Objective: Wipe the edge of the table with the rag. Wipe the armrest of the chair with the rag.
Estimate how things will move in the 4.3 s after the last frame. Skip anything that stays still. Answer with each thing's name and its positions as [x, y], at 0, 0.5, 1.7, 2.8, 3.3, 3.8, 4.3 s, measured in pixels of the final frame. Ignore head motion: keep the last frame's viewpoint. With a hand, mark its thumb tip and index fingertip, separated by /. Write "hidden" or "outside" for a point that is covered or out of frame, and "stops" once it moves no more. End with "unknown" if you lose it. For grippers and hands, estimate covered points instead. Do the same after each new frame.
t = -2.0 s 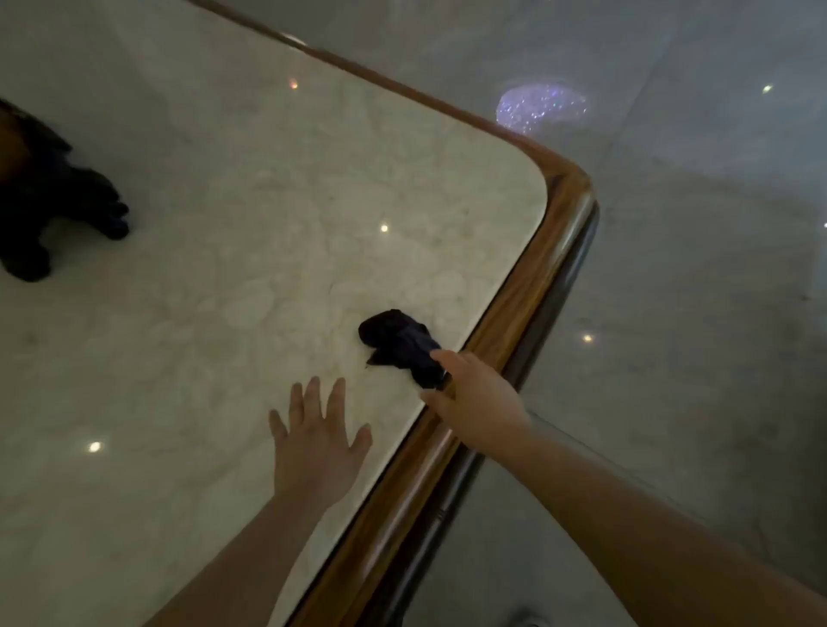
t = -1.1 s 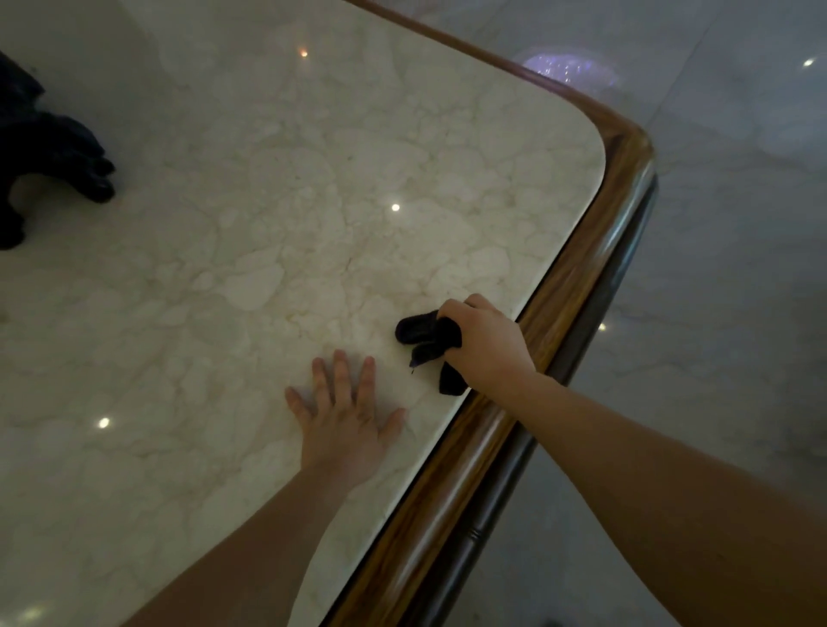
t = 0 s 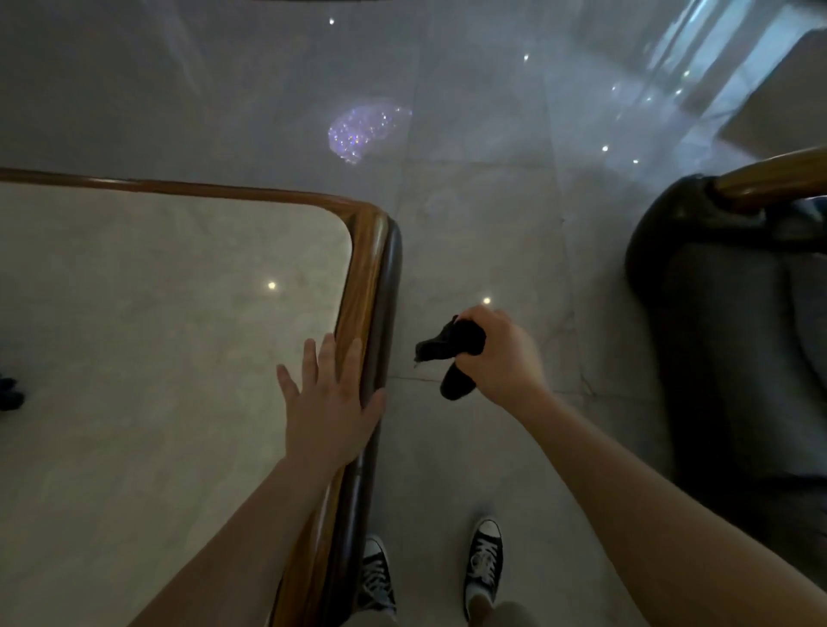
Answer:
black rag: [455, 349] [709, 364] outside outside outside outside outside
left hand: [382, 387]/[352, 346] [604, 348]/[569, 292] outside outside outside outside outside
right hand: [463, 356]/[455, 331] [698, 375]/[698, 342] outside outside outside outside outside

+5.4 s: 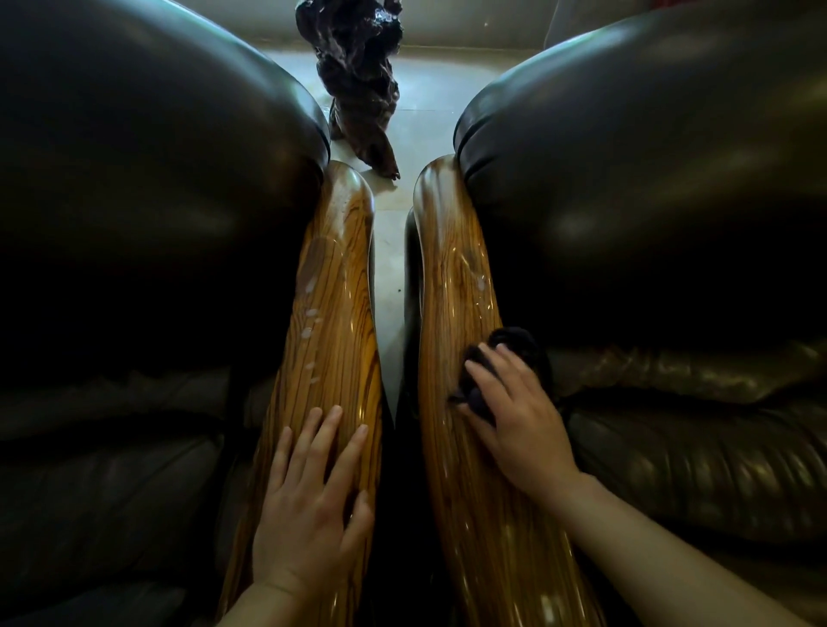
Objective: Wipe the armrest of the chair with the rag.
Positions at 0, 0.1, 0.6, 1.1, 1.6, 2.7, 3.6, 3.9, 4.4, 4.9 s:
black rag: [498, 367] [489, 341] [477, 348] [447, 271] [442, 256] [436, 398] [494, 372] [459, 453] [491, 370] [403, 379]
left hand: [364, 494]/[363, 427] [363, 491]/[362, 426] [352, 486]/[352, 423] [354, 485]/[352, 421] [351, 485]/[352, 422] [352, 489]/[352, 425] [350, 483]/[348, 423] [320, 489]/[318, 430] [314, 493]/[305, 434] [316, 497]/[308, 434]
right hand: [464, 408]/[468, 364] [474, 352]/[490, 320] [448, 382]/[447, 342] [420, 298]/[421, 283] [426, 266]/[437, 239] [423, 459]/[417, 445] [480, 379]/[499, 344] [430, 483]/[428, 457] [479, 383]/[496, 349] [391, 384]/[391, 350]

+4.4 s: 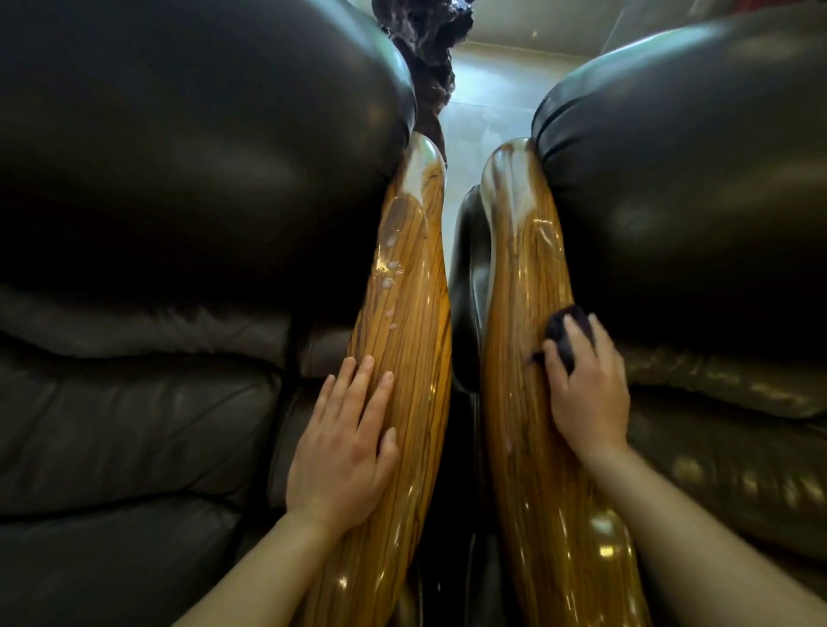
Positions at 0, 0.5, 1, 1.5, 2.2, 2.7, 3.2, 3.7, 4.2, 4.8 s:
black rag: [565, 336] [493, 326] [423, 304] [384, 330] [403, 291] [406, 311] [407, 313] [384, 296] [413, 270] [413, 258]
left hand: [390, 427]/[384, 372] [391, 431]/[386, 373] [393, 435]/[385, 375] [388, 433]/[385, 376] [385, 435]/[387, 379] [405, 363]/[392, 329] [401, 370]/[394, 339] [397, 371]/[390, 335] [397, 368]/[392, 342] [397, 367]/[393, 341]
right hand: [554, 346]/[569, 319] [481, 329]/[483, 298] [418, 326]/[420, 296] [381, 347]/[375, 328] [401, 312]/[400, 282] [404, 326]/[402, 298] [405, 325]/[397, 307] [382, 304]/[374, 293] [411, 283]/[412, 257] [410, 273]/[418, 244]

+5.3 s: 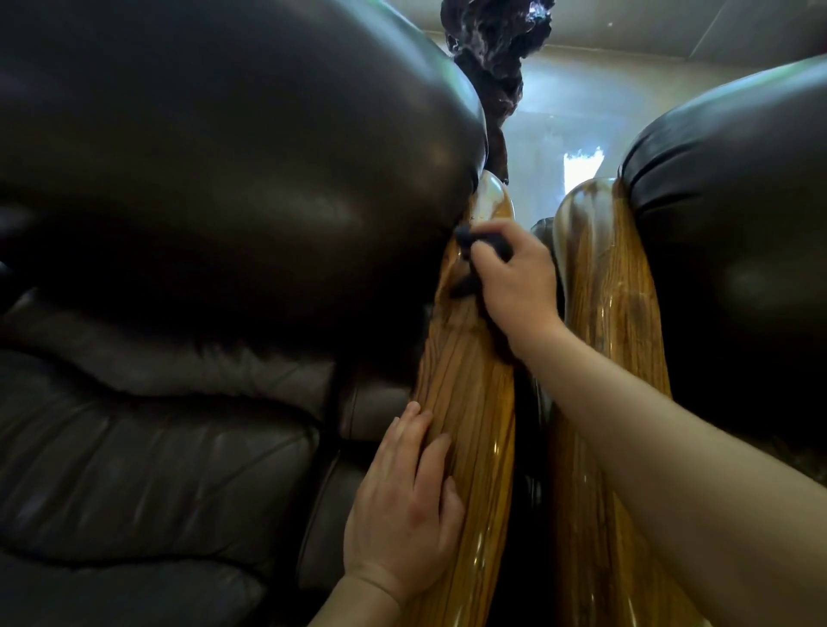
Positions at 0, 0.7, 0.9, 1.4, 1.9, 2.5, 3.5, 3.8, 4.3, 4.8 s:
black rag: [479, 257] [459, 238] [470, 220] [502, 245] [463, 302] [450, 367] [424, 522] [441, 361] [427, 457] [418, 447]
left hand: [449, 479]/[445, 439] [448, 480]/[446, 440] [446, 478]/[444, 441] [446, 475]/[441, 440] [448, 477]/[444, 438] [423, 589]/[406, 509] [417, 619]/[405, 538] [417, 617]/[400, 533] [414, 619]/[404, 552] outside/[376, 561]
right hand: [474, 245]/[464, 232] [447, 249]/[463, 217] [457, 228]/[480, 201] [491, 260]/[504, 241] [450, 336]/[455, 294] [447, 399]/[443, 358] [424, 588]/[407, 528] [428, 399]/[436, 355] [432, 506]/[425, 452] [401, 502]/[414, 442]

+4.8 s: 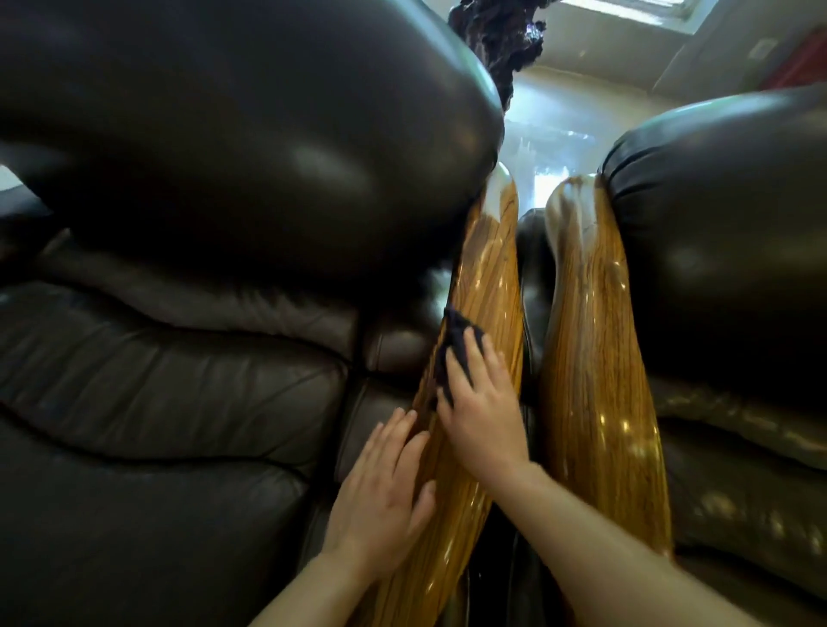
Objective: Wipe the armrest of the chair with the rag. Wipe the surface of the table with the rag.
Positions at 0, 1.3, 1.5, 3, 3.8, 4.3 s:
black rag: [456, 350] outside outside hidden hidden hidden
left hand: [432, 481]/[427, 426] outside unknown
right hand: [442, 390]/[452, 348] outside outside unknown

